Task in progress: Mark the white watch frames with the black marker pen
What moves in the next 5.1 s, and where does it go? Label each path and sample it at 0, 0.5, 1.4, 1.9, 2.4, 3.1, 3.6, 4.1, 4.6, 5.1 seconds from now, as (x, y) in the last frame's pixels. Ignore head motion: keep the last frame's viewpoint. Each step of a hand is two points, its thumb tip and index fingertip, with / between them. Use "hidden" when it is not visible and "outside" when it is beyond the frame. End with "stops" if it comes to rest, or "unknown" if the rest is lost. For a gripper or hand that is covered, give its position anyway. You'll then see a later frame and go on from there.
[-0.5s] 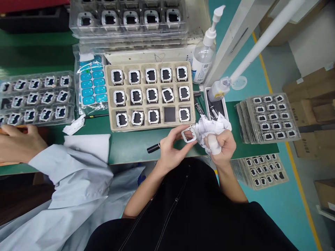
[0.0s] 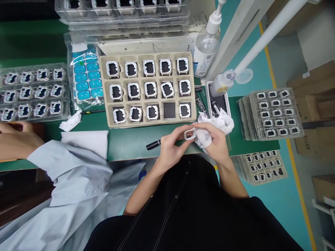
white wiping cloth: (203, 137) (202, 137) (201, 137) hidden hidden (203, 140) (204, 139) (197, 139) (197, 138) (195, 137)

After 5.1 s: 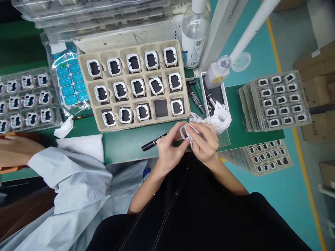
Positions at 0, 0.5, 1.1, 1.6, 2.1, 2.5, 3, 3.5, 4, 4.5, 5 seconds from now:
white watch frame: (185, 132) (183, 131) (179, 130) (181, 130) (181, 131) (174, 132) (128, 148) (162, 133) (167, 132) (169, 131) (170, 132)
black marker pen: (154, 143) (154, 143) (154, 143) (154, 143) (154, 143) (154, 143) (149, 146) (184, 148) (178, 139) (180, 136) (182, 136)
white wiping cloth: (191, 135) (189, 134) (187, 132) (189, 133) (188, 134) (198, 127) (198, 123) stops
left hand: (191, 138)/(186, 123) (187, 138)/(183, 123) (188, 136)/(179, 123) (193, 140)/(182, 122) (192, 140)/(183, 123) (184, 141)/(173, 124) (141, 148)/(121, 141) (173, 139)/(161, 127) (175, 137)/(167, 125) stops
right hand: (193, 133)/(186, 126) (190, 134)/(184, 126) (188, 134)/(179, 127) (195, 131)/(186, 123) (193, 132)/(184, 131) (215, 120)/(210, 108) (165, 145)/(159, 144) (215, 144)/(200, 128) (173, 136)/(176, 134) (173, 133)/(172, 133) (172, 132)/(173, 133)

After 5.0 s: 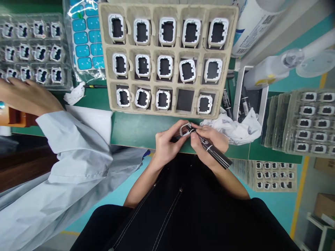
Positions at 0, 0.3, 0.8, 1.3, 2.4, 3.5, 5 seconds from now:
black marker pen: (211, 149) (208, 151) (209, 151) (214, 148) (215, 149) (213, 149) (216, 163)
left hand: (188, 135)/(187, 121) (186, 135)/(187, 122) (186, 135)/(187, 123) (190, 136)/(187, 123) (189, 135)/(186, 122) (188, 135)/(188, 123) (193, 142)/(188, 120)
right hand: (191, 133)/(192, 135) (189, 133)/(189, 137) (189, 133)/(190, 137) (193, 132)/(194, 136) (192, 132)/(193, 135) (192, 131)/(193, 134) (194, 144)/(196, 144)

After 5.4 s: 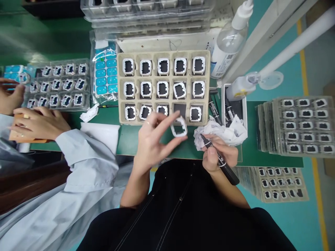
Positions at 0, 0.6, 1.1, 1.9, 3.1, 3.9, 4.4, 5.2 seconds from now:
white watch frame: (179, 128) hidden hidden hidden (178, 112) stops
white watch frame: (195, 114) (195, 114) (195, 114) (199, 114) (185, 136) stops
black marker pen: (211, 158) (221, 160) (223, 160) (224, 160) (209, 151) (205, 150) stops
left hand: (186, 137)/(182, 113) (196, 118)/(198, 112) (192, 116)/(198, 110) (196, 118)/(203, 107) (191, 141)/(187, 129) (188, 139)/(188, 130) stops

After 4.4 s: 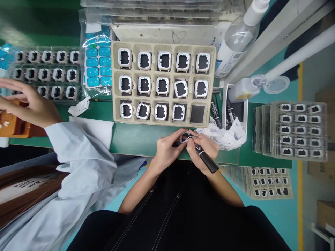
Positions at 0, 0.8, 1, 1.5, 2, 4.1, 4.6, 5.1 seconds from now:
white watch frame: (185, 137) (185, 138) (185, 137) (185, 138) (185, 137) (199, 115) stops
black marker pen: (203, 155) (205, 154) (208, 154) (209, 156) (207, 155) (234, 158) (210, 156) (212, 157)
left hand: (184, 139)/(187, 131) (186, 140)/(187, 131) (188, 141)/(186, 130) (188, 141)/(187, 131) (187, 140)/(187, 130) (202, 119)/(200, 98) (132, 82)/(124, 73) (131, 83)/(127, 76)
right hand: (189, 138)/(188, 144) (191, 138)/(190, 142) (192, 139)/(192, 144) (191, 139)/(191, 144) (191, 138)/(190, 142) (226, 141)/(227, 145) (196, 144)/(204, 139) (198, 142)/(204, 140)

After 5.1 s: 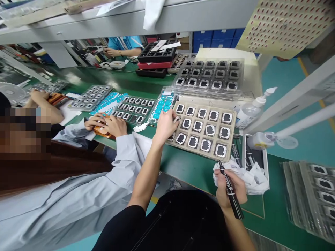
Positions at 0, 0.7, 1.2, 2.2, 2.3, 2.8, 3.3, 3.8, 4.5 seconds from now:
white watch frame: (176, 121) (203, 166) stops
black marker pen: (230, 191) (228, 188) (225, 186) (223, 186) (223, 187) (224, 186) (222, 188) (223, 185) (231, 187)
left hand: (176, 121)/(176, 118) (211, 174)/(205, 161) (209, 173)/(205, 164) (206, 173)/(204, 165) (206, 173)/(204, 165) (207, 174)/(204, 164) (210, 175)/(203, 164) (207, 174)/(204, 165) (212, 178)/(205, 163)
right hand: (217, 174)/(223, 172) (215, 174)/(221, 174) (209, 169)/(210, 172) (209, 169)/(209, 175) (209, 169)/(209, 175) (209, 170)/(210, 176) (207, 170)/(208, 174) (209, 169)/(210, 174) (214, 172)/(217, 175)

